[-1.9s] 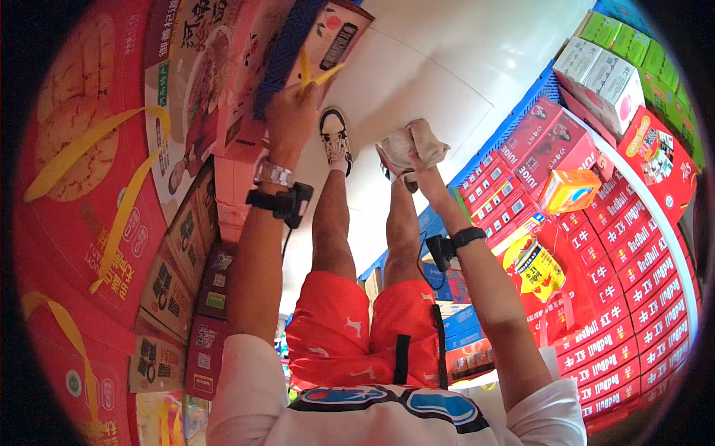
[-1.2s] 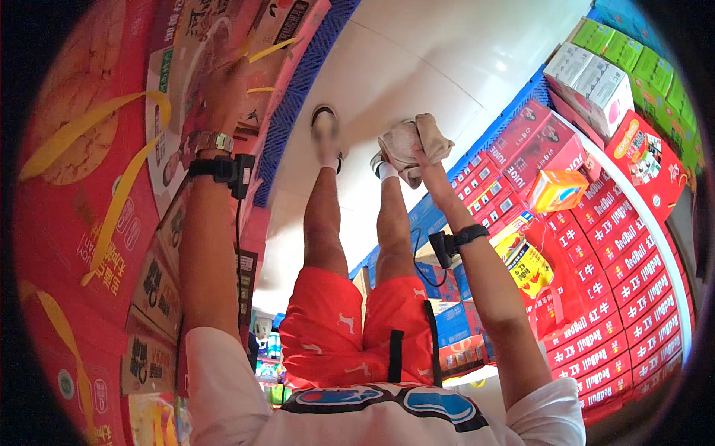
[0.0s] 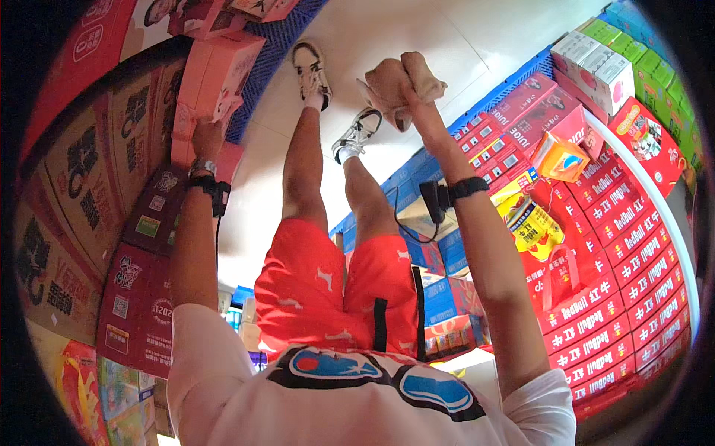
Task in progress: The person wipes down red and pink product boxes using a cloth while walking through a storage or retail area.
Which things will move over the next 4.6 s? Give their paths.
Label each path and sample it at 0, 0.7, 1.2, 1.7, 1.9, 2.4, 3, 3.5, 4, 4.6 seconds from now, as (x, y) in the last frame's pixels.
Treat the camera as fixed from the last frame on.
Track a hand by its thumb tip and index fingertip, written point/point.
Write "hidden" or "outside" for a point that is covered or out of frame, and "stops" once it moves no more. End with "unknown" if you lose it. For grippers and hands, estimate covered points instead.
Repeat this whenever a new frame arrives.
beige cloth: (402, 86) (357, 115) (360, 106) (383, 118) (390, 120) (414, 142) (420, 152) (473, 140) (509, 142) (520, 136)
pink gift box with pink ribbon handles: (216, 84) (216, 84) (221, 88) (223, 82) (225, 86) (238, 100) (336, 105) (414, 122) (424, 128) (441, 121)
left hand: (218, 114)/(210, 115) (237, 100)/(208, 102) (230, 99)/(203, 106) (218, 112)/(206, 109) (214, 111)/(209, 110) (212, 130)/(208, 138) (312, 153)/(301, 147) (426, 160)/(416, 153) (435, 151)/(423, 151) (471, 149)/(452, 155)
right hand: (406, 83)/(406, 81) (353, 111)/(361, 108) (355, 104)/(365, 101) (382, 115)/(390, 112) (390, 115)/(398, 112) (415, 141)/(419, 137) (428, 153)/(425, 148) (447, 163)/(450, 150) (500, 153)/(504, 147) (512, 131)/(511, 124)

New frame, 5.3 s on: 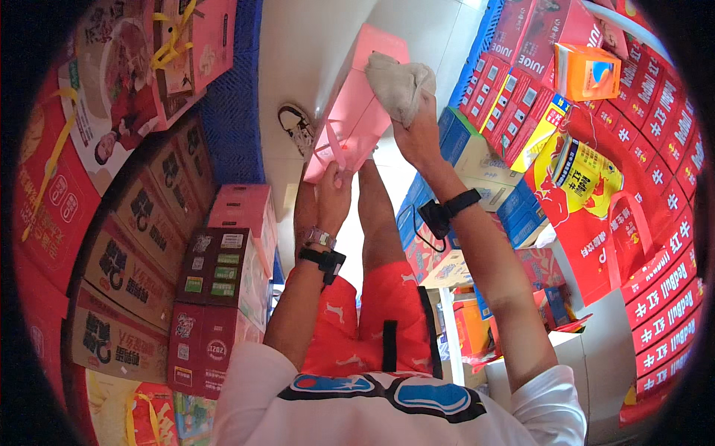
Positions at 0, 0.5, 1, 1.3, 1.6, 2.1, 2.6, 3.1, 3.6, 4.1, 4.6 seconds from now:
beige cloth: (399, 85) (430, 118) (420, 114) (428, 110) (449, 93) (441, 101) (422, 140) (343, 75) (314, 129) (358, 78) (401, 90)
pink gift box with pink ribbon handles: (357, 106) (362, 113) (370, 112) (393, 98) (395, 104) (386, 102) (367, 112) (344, 124) (339, 128) (317, 153) (334, 144)
left hand: (351, 167)/(344, 172) (352, 155)/(346, 152) (391, 95)/(366, 79) (406, 74)/(376, 66) (404, 84)/(382, 76) (382, 92)/(375, 86) (343, 148)/(325, 126) (341, 164)/(315, 133) (337, 188)/(312, 152) (343, 184)/(316, 137) (356, 179)/(335, 136)
right hand: (391, 116)/(408, 85) (422, 140)/(430, 119) (416, 138)/(423, 114) (422, 135)/(433, 111) (441, 106)/(437, 104) (426, 102)/(409, 97) (397, 151)/(401, 141) (328, 105)/(323, 66) (313, 167)/(294, 130) (349, 95)/(345, 75) (387, 104)/(393, 87)

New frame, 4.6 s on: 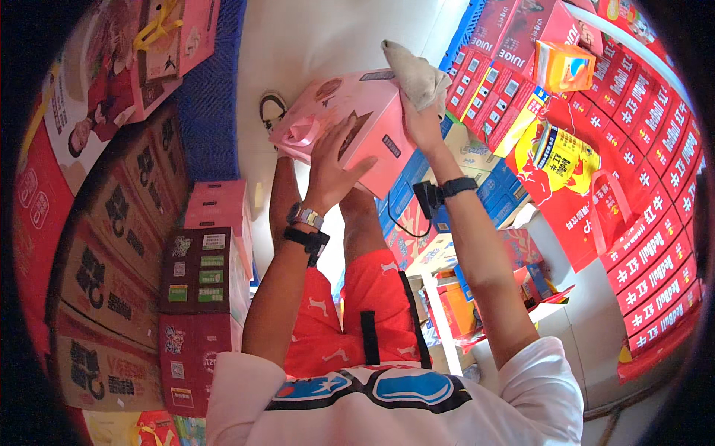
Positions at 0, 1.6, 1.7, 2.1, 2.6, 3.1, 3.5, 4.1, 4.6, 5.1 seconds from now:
beige cloth: (416, 76) (434, 63) (440, 66) (440, 106) (425, 185) (401, 197) (389, 129) (273, 162) (300, 56) (288, 125)
pink gift box with pink ribbon handles: (349, 125) (377, 126) (382, 125) (362, 148) (363, 132) (357, 118) (343, 121) (323, 111) (331, 112) (325, 107)
left hand: (375, 160)/(353, 117) (317, 161)/(327, 166) (323, 156)/(336, 160) (356, 172)/(352, 156) (354, 164)/(328, 143) (319, 144)/(309, 125) (301, 163)/(283, 154) (282, 181)/(285, 169) (327, 173)/(301, 167) (321, 171)/(286, 172)
right hand: (403, 89)/(406, 73) (426, 75)/(425, 93) (430, 76)/(428, 93) (440, 114)/(434, 127) (439, 167)/(421, 167) (417, 170)/(400, 171) (384, 143)/(380, 144) (289, 186)/(291, 177) (293, 77)/(285, 59) (297, 99)/(285, 88)

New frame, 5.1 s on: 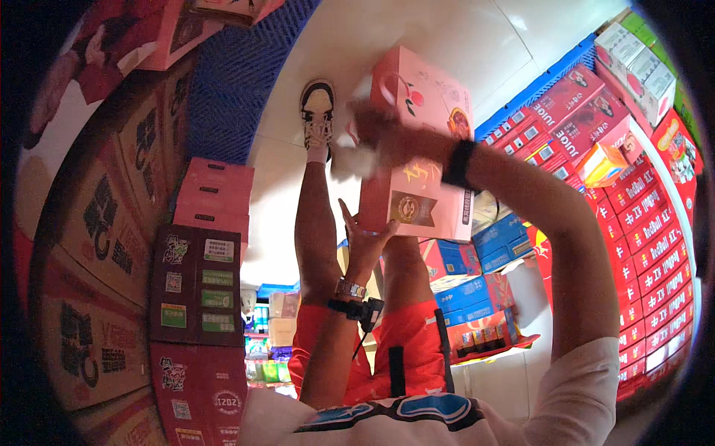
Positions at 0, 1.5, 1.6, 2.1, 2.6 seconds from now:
beige cloth: (360, 143) (477, 127) (474, 184) (486, 92) (486, 223)
pink gift box with pink ribbon handles: (419, 145) (458, 151) (457, 149) (448, 152) (458, 155)
left hand: (398, 223)/(343, 201) (425, 202)/(392, 165) (423, 207)/(390, 170) (425, 208)/(401, 183) (413, 207)/(396, 199)
right hand: (382, 116)/(369, 94) (462, 146)/(465, 120) (463, 212)/(472, 181) (479, 99)/(471, 105) (491, 220)/(469, 221)

